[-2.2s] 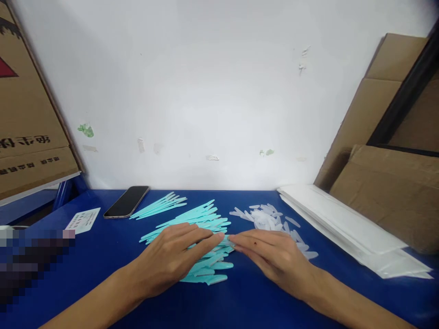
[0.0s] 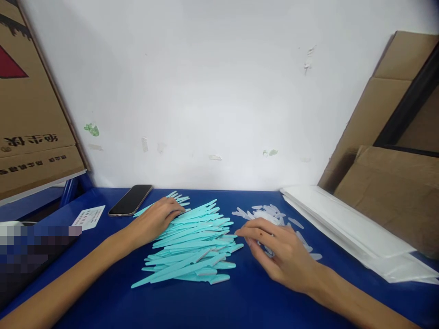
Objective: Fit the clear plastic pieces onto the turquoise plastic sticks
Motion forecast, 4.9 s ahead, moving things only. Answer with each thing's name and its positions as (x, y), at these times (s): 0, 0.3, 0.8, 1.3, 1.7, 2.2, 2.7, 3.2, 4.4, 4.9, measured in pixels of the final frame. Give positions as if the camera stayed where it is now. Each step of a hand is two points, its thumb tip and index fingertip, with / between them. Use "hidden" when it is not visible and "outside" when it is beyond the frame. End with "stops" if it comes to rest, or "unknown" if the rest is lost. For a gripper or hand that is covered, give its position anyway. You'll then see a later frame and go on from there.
turquoise plastic stick: hidden hidden hidden (183, 211) (180, 213) (179, 200) (179, 207) (183, 204) (213, 234) (216, 237)
left hand: (181, 210)/(185, 214) (178, 212)/(183, 212) (186, 208)/(193, 204) (180, 209)/(185, 205) (176, 212)/(180, 214) (169, 202)/(180, 198) (177, 210)/(191, 201) (169, 209)/(182, 205) (192, 236)/(216, 231) (192, 245)/(220, 240)
right hand: (252, 240)/(237, 236) (251, 242)/(237, 240) (250, 244)/(234, 242) (250, 245)/(234, 244) (253, 222)/(244, 213) (252, 225)/(244, 224) (255, 224)/(241, 221) (251, 224)/(240, 220) (249, 242)/(234, 235) (246, 249)/(232, 235)

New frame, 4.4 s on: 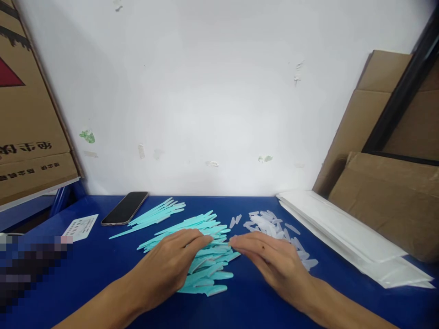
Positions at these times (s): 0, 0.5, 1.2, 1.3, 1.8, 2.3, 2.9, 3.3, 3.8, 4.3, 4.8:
turquoise plastic stick: (210, 242) (213, 245) (164, 213) hidden hidden hidden hidden hidden hidden hidden hidden
clear plastic cap: (230, 243) (227, 244) (180, 210) hidden hidden hidden hidden hidden hidden hidden hidden
turquoise plastic stick: hidden hidden hidden hidden hidden (194, 218) (205, 228) (209, 230) (210, 229) (211, 230) (213, 231)
turquoise plastic stick: hidden hidden hidden hidden hidden (197, 221) (207, 224) (212, 236) (213, 234) (213, 236) (215, 238)
clear plastic cap: hidden hidden (238, 241) (238, 241) (239, 241) (240, 238) (245, 224) (245, 224) (245, 223) (241, 227) (241, 227)
left hand: (189, 245)/(213, 240) (189, 255)/(217, 249) (171, 213)/(172, 213) (181, 216)/(184, 217) (187, 224)/(187, 229) (189, 220)/(186, 226) (199, 230)/(195, 237) (201, 234)/(201, 241) stops
right hand: (247, 251)/(232, 243) (244, 257)/(229, 243) (242, 241)/(238, 242) (242, 243)/(239, 242) (243, 240)/(241, 243) (246, 237)/(248, 245) (251, 227)/(248, 226) (252, 231)/(243, 224) (255, 227)/(246, 219) stops

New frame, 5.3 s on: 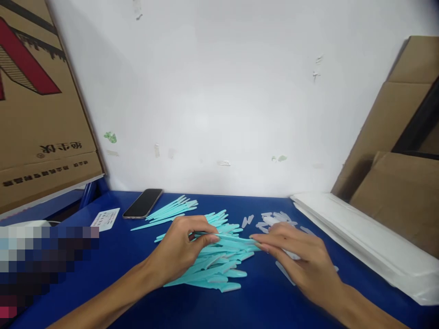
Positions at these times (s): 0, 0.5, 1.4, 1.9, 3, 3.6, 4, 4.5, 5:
turquoise plastic stick: (226, 242) (236, 238) (236, 234) (196, 209) (221, 234) (225, 248) (194, 215) (181, 210) hidden
clear plastic cap: (250, 240) (259, 233) hidden hidden hidden hidden hidden hidden hidden
clear plastic cap: hidden hidden hidden (264, 224) (247, 235) (240, 248) hidden hidden hidden
left hand: (220, 234)/(219, 246) (220, 230)/(221, 240) (206, 220)/(212, 208) (187, 215)/(203, 202) (206, 237)/(222, 231) (209, 257)/(234, 251) (199, 219)/(208, 215) (188, 212)/(188, 212) (191, 220)/(189, 226)
right hand: (266, 244)/(252, 238) (253, 245)/(247, 239) (257, 242)/(256, 251) (269, 225)/(265, 224) (260, 239)/(245, 232) (255, 259)/(237, 251) (264, 237)/(249, 221) (263, 233)/(250, 223) (260, 239)/(248, 223)

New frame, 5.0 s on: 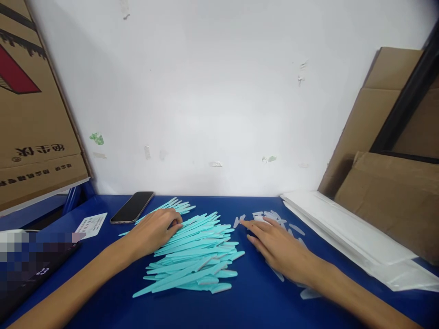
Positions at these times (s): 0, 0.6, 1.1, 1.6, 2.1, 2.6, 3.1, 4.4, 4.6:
turquoise plastic stick: hidden (188, 215) (204, 229) (213, 236) (216, 240) (201, 230) (173, 212) hidden hidden
clear plastic cap: hidden (243, 242) (243, 233) (240, 238) (235, 241) (207, 220) (190, 208) hidden hidden
clear plastic cap: (242, 218) (242, 218) (242, 218) (242, 218) (242, 218) (242, 218) hidden (241, 232) (241, 232)
left hand: (182, 223)/(180, 228) (187, 215)/(191, 214) (196, 234)/(209, 229) (193, 237)/(212, 236) (192, 236)/(215, 238) (196, 232)/(211, 232) (174, 211)/(175, 210) (184, 223)/(182, 229) (183, 223)/(181, 230)
right hand: (251, 239)/(239, 223) (253, 241)/(240, 239) (249, 236)/(246, 239) (248, 242)/(237, 237) (247, 245)/(234, 239) (245, 246)/(232, 230) (247, 241)/(237, 219) (252, 238)/(235, 234) (255, 240)/(235, 232)

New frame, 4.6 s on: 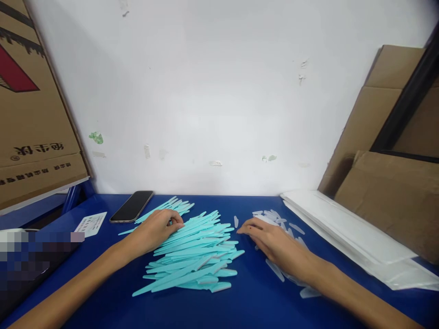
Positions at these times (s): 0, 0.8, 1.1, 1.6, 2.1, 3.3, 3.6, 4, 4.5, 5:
turquoise plastic stick: hidden (181, 218) (186, 209) (200, 229) (215, 243) (223, 260) (224, 259) (209, 240) (168, 207) hidden
clear plastic cap: (241, 231) (243, 224) (245, 229) (244, 228) (241, 244) (233, 261) (234, 260) hidden hidden hidden
turquoise plastic stick: hidden hidden hidden hidden hidden hidden hidden (222, 256) (220, 236) (215, 240)
left hand: (183, 222)/(181, 229) (185, 216)/(181, 224) (185, 208)/(185, 213) (204, 229)/(203, 228) (214, 245)/(208, 243) (222, 266)/(220, 266) (222, 264)/(224, 262) (214, 242)/(215, 237) (169, 205)/(173, 205) (196, 223)/(203, 219)
right hand: (256, 239)/(236, 232) (252, 232)/(239, 227) (251, 231)/(242, 229) (251, 233)/(239, 225) (243, 248)/(238, 235) (240, 269)/(227, 252) (241, 271)/(227, 250) (235, 265)/(235, 270) (243, 245)/(242, 254) (243, 249)/(239, 252)

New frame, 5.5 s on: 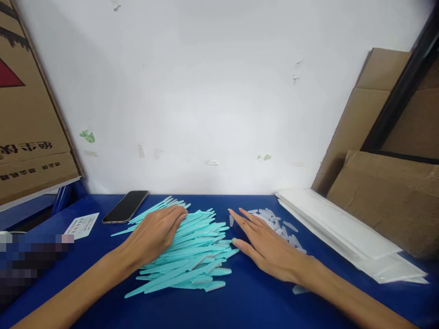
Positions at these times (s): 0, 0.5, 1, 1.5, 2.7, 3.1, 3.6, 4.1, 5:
turquoise plastic stick: hidden (192, 218) (193, 223) (204, 230) (205, 232) (206, 231) (211, 243) (213, 246) (171, 212)
clear plastic cap: (231, 220) (238, 226) (238, 225) (235, 229) (235, 231) (237, 229) (230, 243) (227, 245) hidden
left hand: (185, 215)/(187, 220) (189, 222)/(189, 221) (192, 227)/(195, 226) (198, 235)/(202, 235) (198, 236)/(202, 237) (198, 237)/(203, 235) (204, 248)/(211, 248) (202, 247)/(212, 247) (187, 221)/(185, 227)
right hand: (238, 245)/(230, 212) (247, 235)/(233, 233) (244, 229)/(236, 225) (241, 234)/(234, 229) (242, 236)/(235, 230) (243, 236)/(235, 230) (242, 251)/(229, 246) (241, 252)/(227, 247) (242, 245)/(227, 231)

